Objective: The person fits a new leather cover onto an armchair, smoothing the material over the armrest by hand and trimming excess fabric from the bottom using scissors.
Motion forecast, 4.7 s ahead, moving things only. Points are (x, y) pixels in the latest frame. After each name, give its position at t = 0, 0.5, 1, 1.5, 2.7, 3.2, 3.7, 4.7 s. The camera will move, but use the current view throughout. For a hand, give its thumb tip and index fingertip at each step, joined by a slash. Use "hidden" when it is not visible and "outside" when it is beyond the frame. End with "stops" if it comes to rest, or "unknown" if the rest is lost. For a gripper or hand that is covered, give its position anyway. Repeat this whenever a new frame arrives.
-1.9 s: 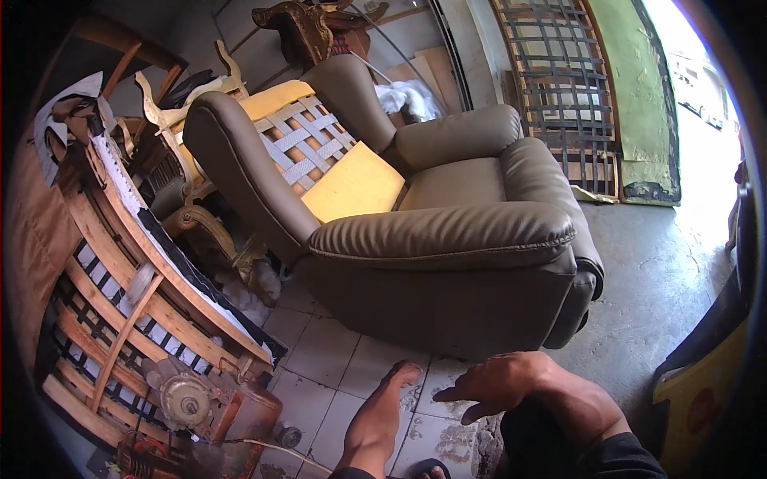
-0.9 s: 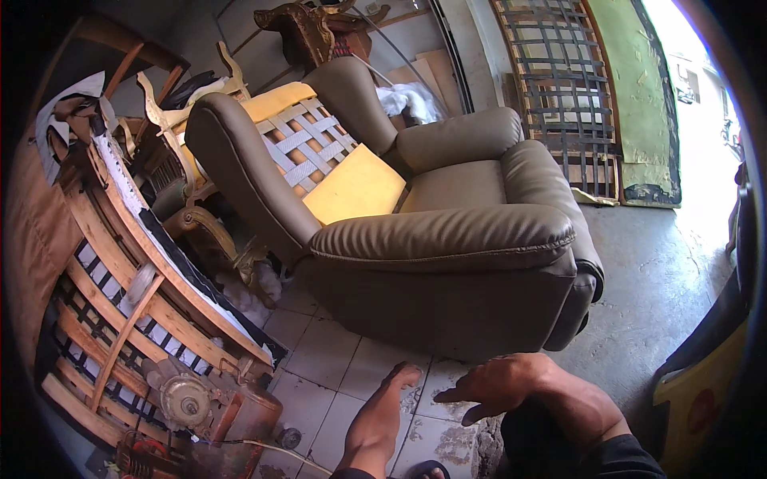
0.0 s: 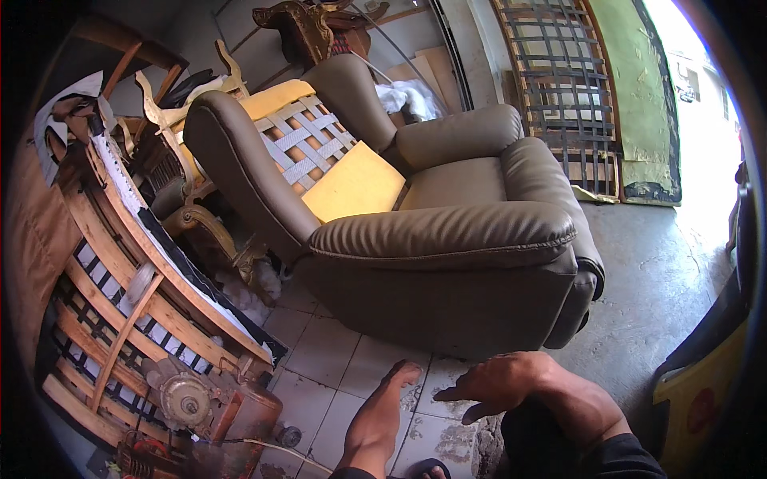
left hand: (417, 377)/(418, 375) (418, 374)/(417, 376) (417, 375)/(415, 374) (412, 383)/(415, 377) (416, 376)/(417, 375) (416, 376)/(418, 375) (417, 377)/(416, 376) (337, 375)/(338, 372)

